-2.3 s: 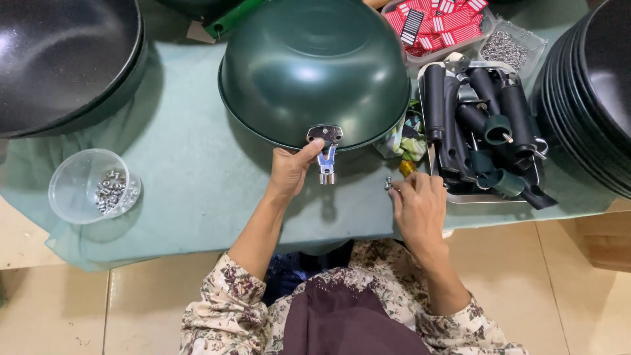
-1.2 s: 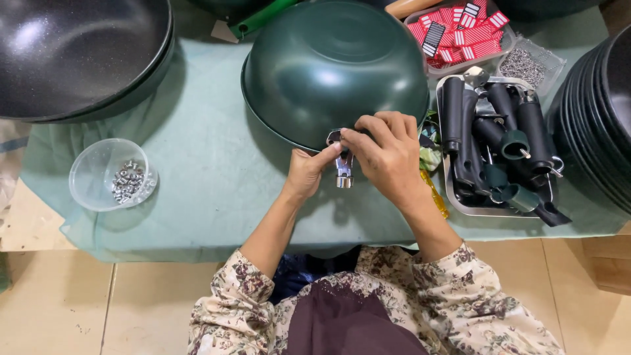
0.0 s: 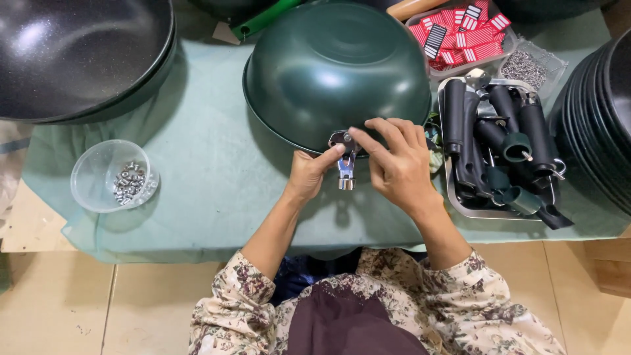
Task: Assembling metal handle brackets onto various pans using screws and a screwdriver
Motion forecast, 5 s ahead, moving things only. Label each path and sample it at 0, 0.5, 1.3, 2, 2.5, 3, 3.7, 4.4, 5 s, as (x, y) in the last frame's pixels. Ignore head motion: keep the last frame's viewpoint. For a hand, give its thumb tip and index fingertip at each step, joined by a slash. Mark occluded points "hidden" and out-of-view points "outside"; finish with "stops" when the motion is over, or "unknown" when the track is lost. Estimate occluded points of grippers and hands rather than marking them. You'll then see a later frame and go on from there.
right hand: (381, 141)/(355, 137) (380, 140)/(355, 140) (353, 136)/(348, 135) (408, 135)/(409, 127) (408, 183)/(410, 188) (407, 183)/(408, 182) (358, 153)/(358, 148) (351, 154)/(353, 134) (356, 158)/(361, 149)

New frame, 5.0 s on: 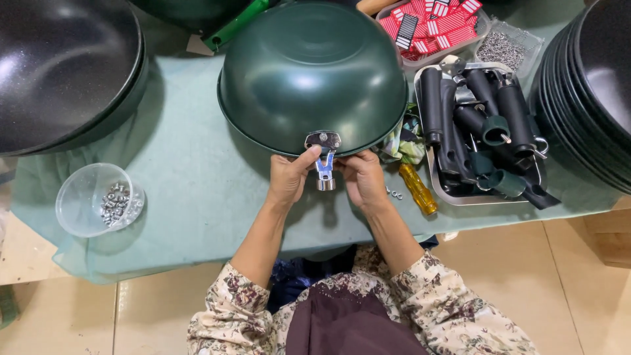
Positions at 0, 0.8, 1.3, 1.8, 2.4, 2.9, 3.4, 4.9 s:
small silver nut: hidden hidden hidden (348, 156) (327, 145) stops
right hand: (336, 157)/(339, 147) (406, 194)/(398, 183) (391, 193)/(396, 191) (351, 157)/(352, 151) (328, 146)/(331, 141) (326, 145)/(332, 136) (326, 146)/(332, 140) (331, 146)/(335, 143)

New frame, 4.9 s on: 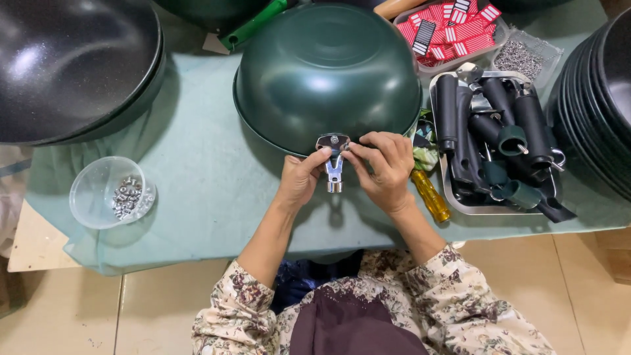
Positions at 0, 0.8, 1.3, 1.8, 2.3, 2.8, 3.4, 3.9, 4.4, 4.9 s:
left hand: (334, 149)/(329, 140) (335, 148)/(332, 142) (334, 150)/(331, 144) (337, 148)/(334, 138) (333, 148)/(330, 142) (333, 149)/(330, 144) (336, 150)/(333, 145) (337, 148)/(334, 142) (318, 152)/(318, 144) (316, 149)/(318, 139)
right hand: (347, 149)/(352, 146) (343, 148)/(352, 141) (348, 156)/(355, 141) (355, 149)/(348, 145) (359, 153)/(355, 142) (379, 154)/(355, 154) (352, 149)/(349, 146) (348, 149)/(354, 150) (412, 179)/(411, 177) (393, 192)/(398, 190)

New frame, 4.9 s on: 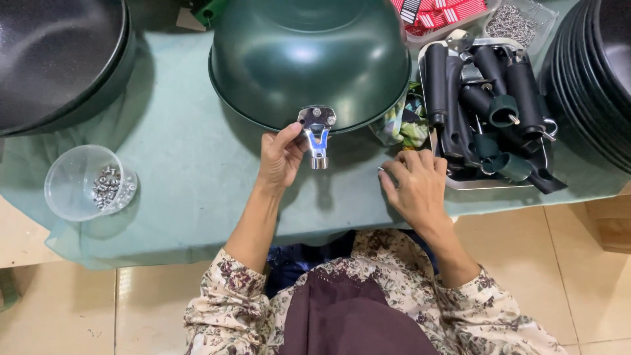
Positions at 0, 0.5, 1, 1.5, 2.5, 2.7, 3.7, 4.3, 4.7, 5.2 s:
green wok with black interior: (310, 53) (307, 50) (308, 50) (309, 51) (310, 53) (308, 53) (304, 58) (301, 58) (298, 54) (295, 56)
chrome handle bracket: (317, 136) (319, 134) (324, 132) (326, 134) (324, 136) (322, 135) (316, 140) (317, 139) (318, 147) (318, 150)
small silver nut: hidden hidden hidden hidden hidden hidden (397, 185) (320, 142) (285, 128) (278, 129)
short silver screw: (381, 171) hidden hidden hidden (309, 121) (307, 121) (300, 126) (301, 125) hidden hidden
right hand: (382, 169)/(387, 167) (335, 133)/(333, 130) (321, 127)/(318, 121) (362, 155)/(357, 149) (329, 130)/(316, 122) (328, 131)/(313, 122) (400, 183)/(400, 178) (331, 138)/(326, 135) (290, 125)/(292, 124) (290, 123)/(296, 129)

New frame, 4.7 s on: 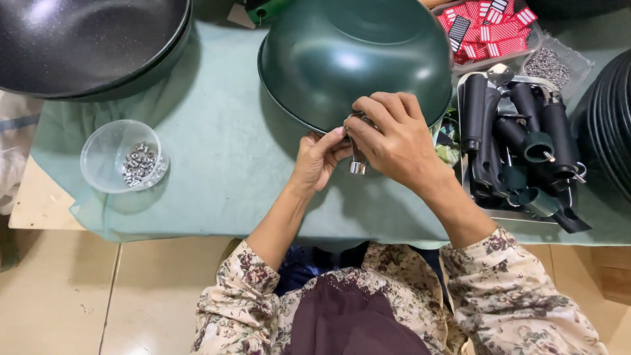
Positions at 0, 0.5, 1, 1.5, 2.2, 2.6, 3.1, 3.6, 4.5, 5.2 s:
chrome handle bracket: (358, 150) (359, 153) (359, 152) (360, 152) (360, 152) (361, 152) (361, 146) (362, 145) (359, 153) (339, 136)
small silver nut: (347, 124) (345, 124) (344, 125) (344, 127) (348, 127) (352, 129) (351, 127) (351, 129) hidden (328, 122)
left hand: (342, 131)/(348, 126) (343, 131)/(350, 128) (344, 131)/(351, 127) (343, 132)/(351, 128) (345, 132)/(352, 128) (343, 134)/(349, 130) (345, 131)/(349, 127) (344, 134)/(349, 128) (343, 135)/(349, 129) (323, 129)/(325, 128)
right hand: (346, 123)/(348, 122) (351, 121)/(353, 127) (347, 127)/(347, 127) (347, 127)/(345, 128) (343, 132)/(346, 115) (346, 135)/(355, 123) (375, 120)/(354, 126) (364, 121)/(361, 134) (352, 120)/(350, 132) (420, 136)/(409, 128)

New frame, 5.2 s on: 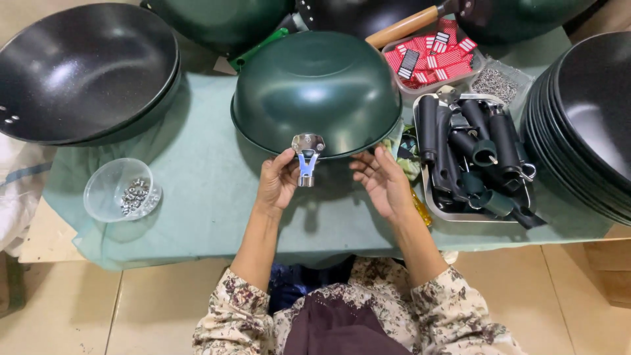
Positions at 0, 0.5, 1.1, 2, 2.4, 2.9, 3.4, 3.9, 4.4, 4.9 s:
green wok with black interior: (317, 95) (314, 98) (316, 113) (296, 93) (308, 112) (309, 123) (313, 118) stops
chrome handle bracket: (308, 158) (294, 163) (255, 176) (151, 116) (188, 113) (202, 123) (209, 120) stops
yellow-handled screwdriver: (419, 205) (419, 205) (419, 205) (419, 205) (419, 205) (419, 205) (419, 205) (419, 205) (414, 212) (493, 217)
small silver nut: (308, 139) (294, 143) (257, 153) hidden hidden hidden hidden hidden hidden hidden
small silver nut: (319, 147) (307, 151) (270, 163) hidden hidden hidden hidden hidden hidden hidden
small silver nut: (297, 147) (282, 151) (247, 163) hidden hidden hidden hidden hidden hidden hidden
left hand: (293, 153)/(294, 152) (262, 174)/(231, 153) (241, 143)/(214, 123) (227, 159)/(231, 163) (247, 168)/(252, 172) (250, 166)/(252, 175) (263, 194)/(279, 192) (390, 199)/(392, 185) (387, 201)/(397, 195) (347, 187)/(375, 201)
right hand: (375, 151)/(367, 146) (365, 142)/(361, 138) (363, 142)/(364, 126) (398, 125)/(408, 103) (405, 127)/(411, 105) (400, 112)/(402, 97) (415, 120)/(415, 110) (411, 198)/(423, 193) (416, 225)/(433, 219) (514, 239)/(520, 224)

